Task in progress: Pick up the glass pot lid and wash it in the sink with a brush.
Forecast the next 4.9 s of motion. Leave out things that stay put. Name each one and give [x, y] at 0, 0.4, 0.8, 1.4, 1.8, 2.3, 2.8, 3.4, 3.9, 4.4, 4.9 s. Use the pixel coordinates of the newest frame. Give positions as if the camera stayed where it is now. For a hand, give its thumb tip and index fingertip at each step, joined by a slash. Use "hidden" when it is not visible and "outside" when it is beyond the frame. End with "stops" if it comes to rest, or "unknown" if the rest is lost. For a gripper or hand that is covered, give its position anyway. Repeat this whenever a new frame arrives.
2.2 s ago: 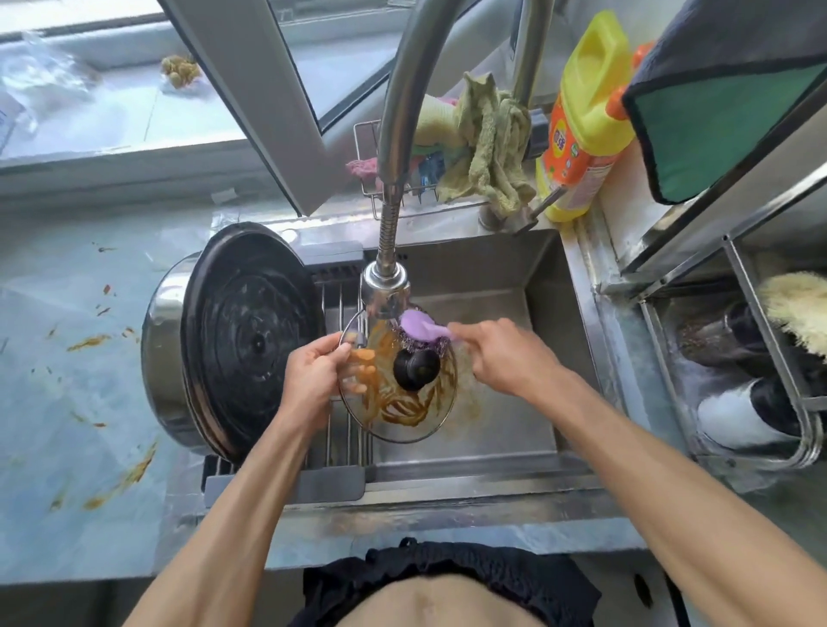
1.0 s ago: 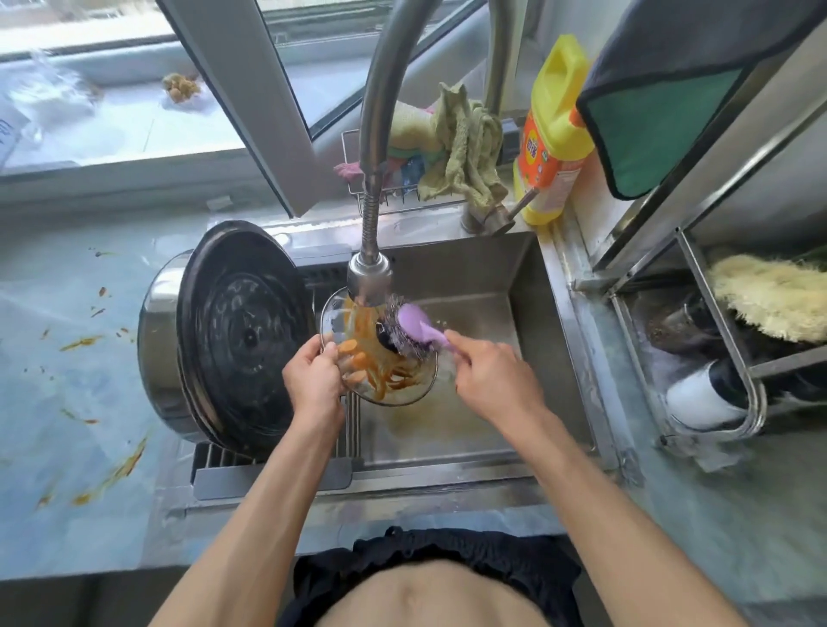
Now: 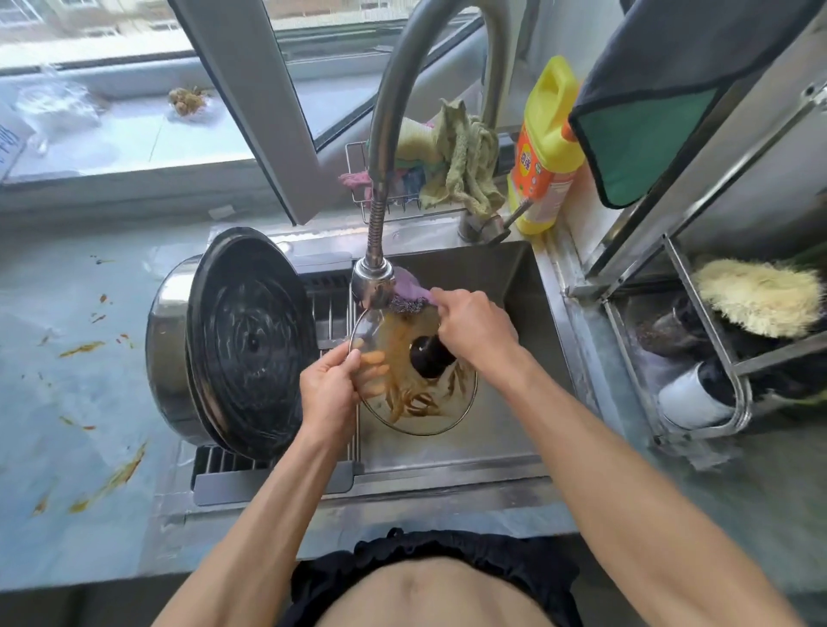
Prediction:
glass pot lid with black knob: [415, 367] [376, 337] [402, 359] [395, 351] [397, 349] [438, 361] [437, 342] [423, 340] [419, 359] [404, 349] [388, 325]
purple dish brush with steel wool head: [411, 290] [440, 363] [394, 320] [413, 372] [447, 377] [507, 312] [504, 307] [482, 321] [424, 325] [429, 328] [397, 356]
left hand: [355, 354]/[368, 344] [334, 349]/[340, 331] [360, 352]/[371, 339] [361, 358]/[365, 341] [357, 350]/[360, 335] [406, 366]/[431, 356] [394, 334]/[393, 324] [403, 375]/[391, 340] [392, 379]/[395, 344] [371, 369]/[369, 331] [356, 336]/[356, 317]
right hand: [450, 312]/[429, 300] [475, 381]/[457, 372] [440, 346]/[421, 332] [453, 399]/[429, 374] [485, 402]/[468, 383] [473, 331]/[485, 323] [478, 370]/[478, 363] [476, 368]/[472, 378] [467, 352]/[443, 332] [466, 354]/[441, 331] [446, 385]/[415, 363]

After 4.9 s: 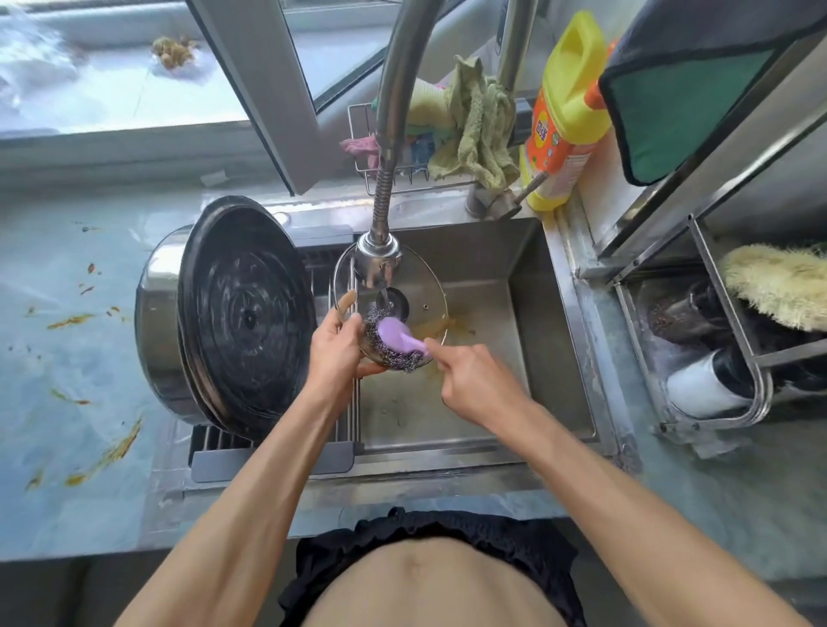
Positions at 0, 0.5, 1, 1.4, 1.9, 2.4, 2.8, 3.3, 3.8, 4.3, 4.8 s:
glass pot lid with black knob: [390, 305] [386, 324] [406, 334] [406, 345] [411, 348] [421, 348] [414, 343] [397, 331] [393, 315] [409, 342] [416, 339]
purple dish brush with steel wool head: [399, 339] [440, 319] [432, 303] [438, 336] [413, 307] [414, 304] [439, 297] [448, 332] [417, 353] [383, 327] [408, 305]
left hand: [357, 317]/[357, 296] [345, 322]/[350, 302] [365, 330]/[369, 318] [369, 321]/[376, 321] [367, 313]/[380, 328] [375, 312]/[391, 329] [363, 311]/[379, 323] [359, 307]/[368, 328] [354, 307]/[366, 306] [360, 322]/[377, 334] [375, 331]/[384, 326]
right hand: [450, 369]/[418, 346] [480, 351]/[457, 320] [478, 332]/[447, 300] [482, 359]/[455, 345] [452, 333]/[427, 317] [456, 337]/[431, 304] [474, 327]/[452, 294] [488, 362]/[463, 336] [466, 378]/[431, 354] [431, 357]/[404, 337] [457, 334]/[427, 304]

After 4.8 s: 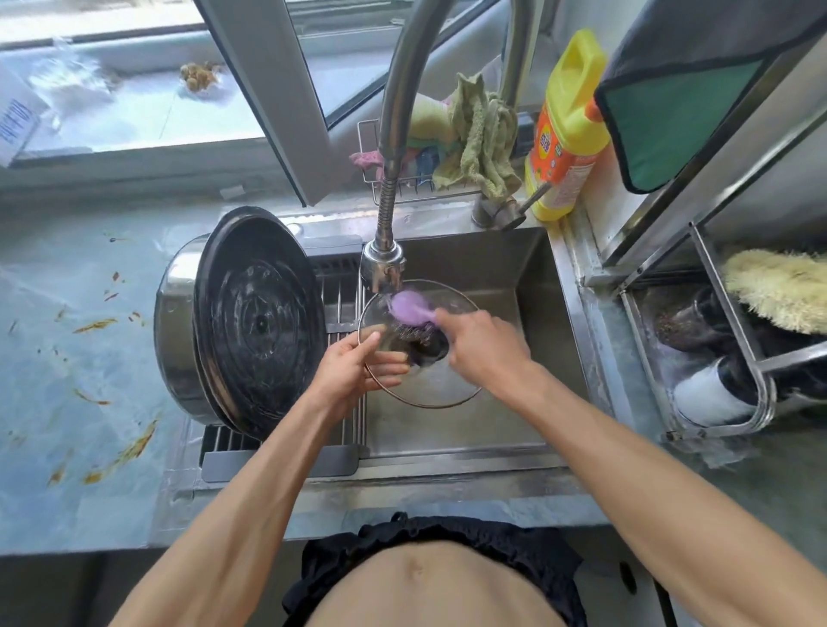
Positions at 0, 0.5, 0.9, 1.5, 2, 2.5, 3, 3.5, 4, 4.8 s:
glass pot lid with black knob: [421, 344] [430, 347] [414, 328] [413, 330] [409, 337] [413, 347] [415, 353] [410, 331] [432, 313] [458, 335]
purple dish brush with steel wool head: [413, 310] [424, 302] [409, 368] [428, 357] [452, 317] [448, 327] [408, 334] [485, 311] [517, 297] [534, 299]
left hand: [381, 336]/[390, 332] [391, 357]/[395, 340] [370, 328]/[381, 325] [373, 329]/[380, 329] [368, 327]/[375, 333] [372, 334]/[381, 340] [378, 333]/[385, 346] [367, 328]/[374, 324] [383, 325]/[393, 316] [416, 370]/[427, 333]
right hand: [461, 339]/[432, 310] [466, 335]/[439, 302] [459, 388]/[431, 379] [478, 382]/[446, 365] [495, 344]/[473, 317] [493, 354]/[471, 327] [454, 364]/[426, 337] [492, 343]/[487, 344] [484, 337]/[500, 332] [508, 343]/[507, 332]

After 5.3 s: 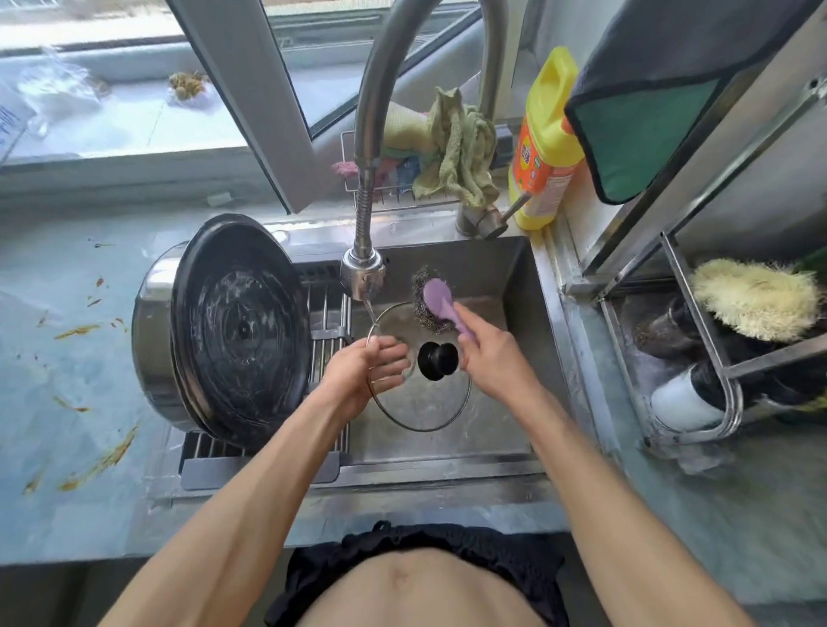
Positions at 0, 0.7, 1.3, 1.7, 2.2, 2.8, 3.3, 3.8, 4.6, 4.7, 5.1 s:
glass pot lid with black knob: [420, 366] [392, 366] [376, 338] [390, 350] [391, 353] [390, 351] [397, 343] [346, 341] [401, 348] [407, 344] [415, 351]
purple dish brush with steel wool head: [441, 304] [403, 308] [408, 361] [408, 299] [388, 334] [457, 312] [470, 316] [391, 334] [462, 306] [478, 315] [467, 313]
left hand: [380, 340]/[396, 344] [349, 340]/[365, 335] [339, 323]/[348, 319] [358, 329]/[366, 322] [362, 330]/[372, 328] [333, 344]/[347, 335] [339, 340]/[352, 333] [304, 340]/[317, 330] [348, 332]/[365, 326] [350, 334]/[366, 325] [364, 355]/[373, 345]
right hand: [462, 337]/[446, 309] [441, 328]/[406, 308] [436, 383]/[414, 361] [440, 321]/[415, 302] [419, 360]/[398, 332] [455, 333]/[460, 350] [459, 339]/[462, 348] [410, 345]/[402, 344] [465, 316]/[471, 343] [471, 324]/[480, 349] [451, 318]/[455, 341]

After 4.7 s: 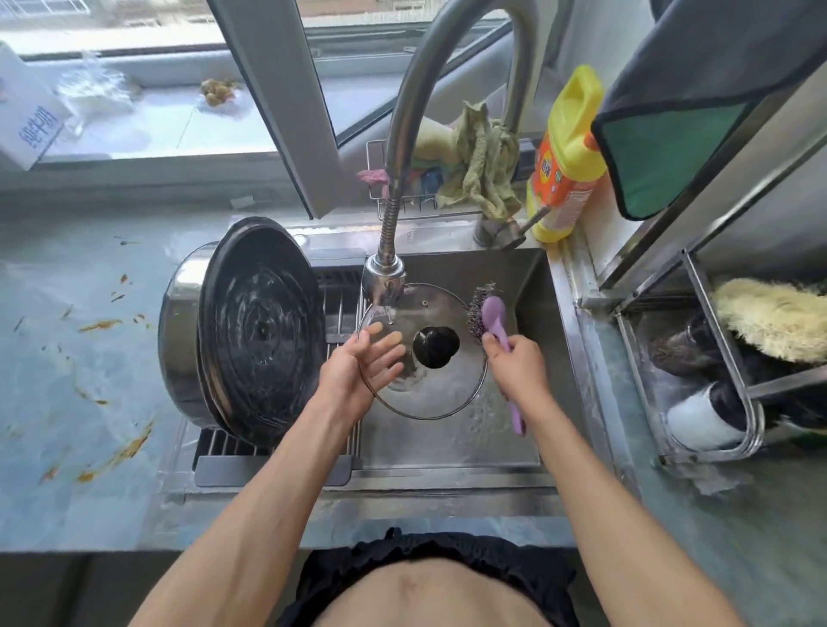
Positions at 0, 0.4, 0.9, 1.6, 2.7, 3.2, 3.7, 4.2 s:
glass pot lid with black knob: [423, 350] [430, 358] [422, 358] [414, 350] [418, 341] [426, 351] [435, 322] [413, 345]
purple dish brush with steel wool head: [495, 324] [484, 323] [465, 315] [493, 356] [498, 330] [508, 340] [524, 312] [489, 338]
left hand: [366, 338]/[383, 330] [379, 360]/[388, 350] [378, 372]/[386, 359] [379, 385]/[405, 374] [361, 344]/[364, 343] [355, 360]/[367, 362] [375, 349]/[379, 339] [352, 334]/[365, 338]
right hand: [487, 333]/[495, 359] [468, 327]/[470, 349] [434, 329]/[453, 344] [467, 381]/[468, 371] [479, 349]/[481, 350] [484, 363]/[482, 359] [499, 335]/[500, 338] [470, 364]/[463, 372]

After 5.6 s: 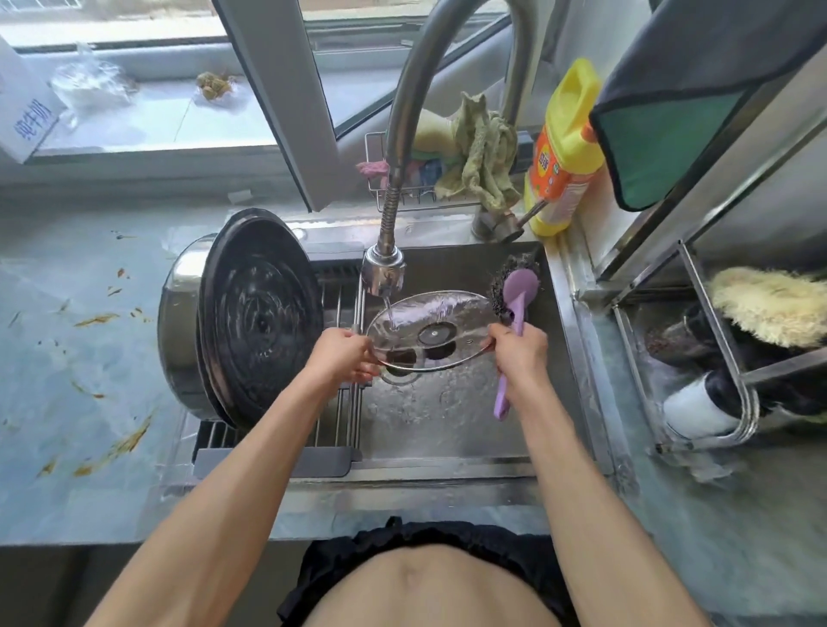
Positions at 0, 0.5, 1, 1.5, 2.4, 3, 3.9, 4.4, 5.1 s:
glass pot lid with black knob: [432, 331] [418, 331] [435, 326] [420, 354] [421, 343] [422, 344] [413, 333] [424, 338] [420, 344]
purple dish brush with steel wool head: [518, 304] [508, 322] [520, 314] [508, 308] [459, 299] [467, 296] [504, 314] [492, 271] [486, 249]
left hand: [363, 348]/[376, 353] [380, 355]/[376, 333] [394, 378]/[401, 337] [386, 348]/[395, 341] [376, 335]/[375, 326] [372, 334]/[381, 324] [352, 325]/[367, 320] [382, 307]/[389, 304] [391, 318]/[397, 315]
right hand: [492, 330]/[489, 338] [480, 343]/[479, 343] [499, 347]/[495, 338] [486, 321]/[487, 331] [425, 329]/[446, 340] [439, 312]/[458, 335] [499, 333]/[502, 351] [508, 278]/[525, 279] [484, 258]/[504, 259]

